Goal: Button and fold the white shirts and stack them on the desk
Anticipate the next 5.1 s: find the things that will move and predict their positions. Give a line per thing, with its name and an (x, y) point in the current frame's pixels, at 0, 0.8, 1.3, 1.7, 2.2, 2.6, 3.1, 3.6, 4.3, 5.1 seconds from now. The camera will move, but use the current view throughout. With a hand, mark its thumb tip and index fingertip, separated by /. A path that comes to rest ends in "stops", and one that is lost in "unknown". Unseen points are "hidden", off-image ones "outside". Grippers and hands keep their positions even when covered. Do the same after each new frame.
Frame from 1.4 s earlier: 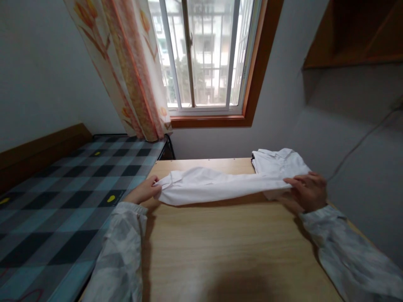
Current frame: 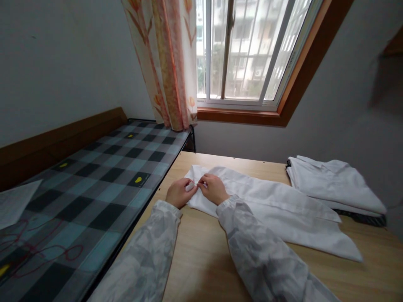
white button-up shirt: (261, 206) (264, 207) (264, 207) (265, 207) (265, 207) (266, 209) (260, 205) (251, 203) stops
left hand: (197, 187)/(194, 188) (200, 184)/(200, 186) (200, 186)/(200, 188) (200, 184)/(202, 184) (199, 181)/(199, 183) (196, 181)/(196, 182) (192, 181)/(193, 181) (214, 192)/(209, 193) stops
right hand: (198, 185)/(199, 187) (203, 180)/(203, 182) (203, 182)/(203, 183) (203, 179)/(205, 183) (207, 175)/(208, 177) (209, 182)/(211, 182) (217, 185)/(218, 188) (210, 184)/(211, 186) (211, 185)/(211, 186) (213, 187)/(214, 189)

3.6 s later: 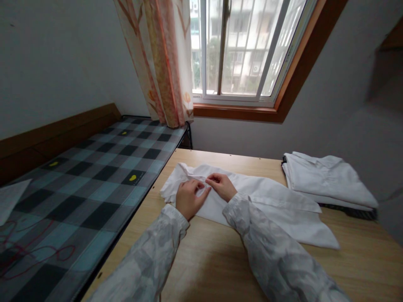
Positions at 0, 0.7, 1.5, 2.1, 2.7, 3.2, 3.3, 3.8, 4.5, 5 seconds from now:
white button-up shirt: (246, 200) (245, 199) (246, 199) (245, 199) (243, 199) (243, 199) (242, 199) (242, 198) (239, 198) (237, 195)
left hand: (209, 189)/(204, 190) (207, 189)/(206, 191) (207, 189)/(206, 191) (207, 190)/(207, 191) (205, 192)/(204, 194) (232, 196)/(225, 198) (231, 194)/(227, 196) (229, 197)/(230, 199) (227, 196)/(227, 196) (225, 189)/(226, 190)
right hand: (205, 181)/(206, 183) (206, 183)/(206, 183) (208, 184)/(209, 186) (213, 179)/(214, 181) (229, 194)/(228, 196) (230, 188)/(230, 191) (230, 189)/(229, 191) (232, 186)/(232, 189) (250, 199)/(250, 199) (251, 189)/(250, 193)

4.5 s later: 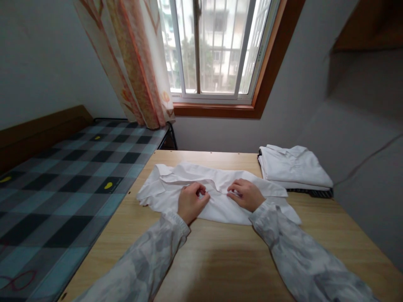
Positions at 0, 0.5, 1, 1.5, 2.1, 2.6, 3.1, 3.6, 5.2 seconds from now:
white button-up shirt: (218, 195) (216, 192) (215, 190) (215, 190) (214, 189) (210, 189) (212, 189) (207, 189) (215, 189)
left hand: (206, 194)/(206, 194) (204, 187)/(205, 188) (232, 194)/(226, 198) (227, 194)/(227, 196) (228, 197)/(227, 198) (226, 196)/(226, 196) (239, 200)/(235, 201) (241, 203)/(240, 206) (197, 205)/(191, 203)
right hand: (228, 194)/(228, 194) (229, 185)/(228, 188) (227, 187)/(227, 188) (228, 191)/(229, 193) (236, 180)/(237, 184) (252, 197)/(251, 197) (248, 193)/(250, 194) (241, 197)/(241, 198) (263, 181)/(266, 185)

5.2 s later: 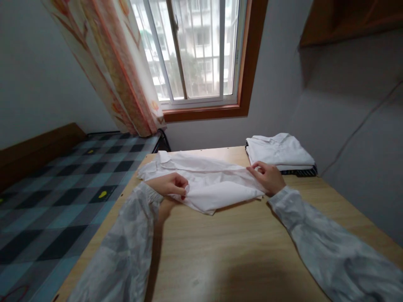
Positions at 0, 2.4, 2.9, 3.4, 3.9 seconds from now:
white button-up shirt: (203, 180) (216, 223) (218, 224) stops
left hand: (186, 196)/(180, 196) (167, 153)/(173, 158) (178, 159)/(184, 164) (172, 154)/(181, 158) (199, 173)/(198, 167)
right hand: (248, 167)/(253, 172) (213, 155)/(220, 157) (219, 150)/(222, 143) (214, 165)/(214, 162) (205, 167)/(205, 166)

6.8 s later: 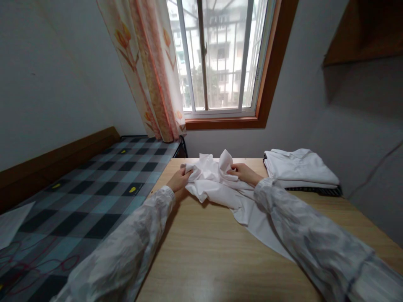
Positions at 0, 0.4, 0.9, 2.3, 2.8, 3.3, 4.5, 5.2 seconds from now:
white button-up shirt: (224, 190) (217, 193) (217, 199) (205, 202) (206, 203) hidden (201, 198) (189, 182)
left hand: (197, 171)/(196, 173) (163, 168)/(162, 171) (175, 175)/(170, 167) unknown

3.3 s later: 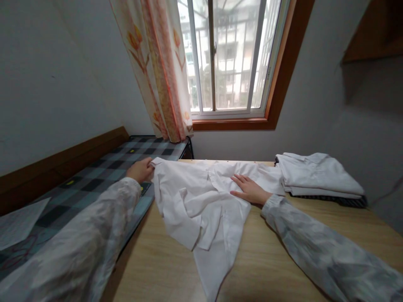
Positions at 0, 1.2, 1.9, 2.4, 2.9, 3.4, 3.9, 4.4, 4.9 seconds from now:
white button-up shirt: hidden (209, 201) (196, 184) (189, 187) (189, 195) (191, 193) (189, 197) stops
white collared shirt: (318, 172) (318, 172) (318, 172) (318, 172) (318, 172) (317, 171) (300, 169) (257, 190) (258, 199)
right hand: (232, 192)/(231, 178) (238, 156)/(237, 155) (200, 202)/(200, 186) (221, 186)/(219, 173) (229, 185)/(230, 186) (293, 180)/(298, 168) (296, 179)/(290, 167) (266, 195)/(265, 183) (268, 193)/(273, 197)

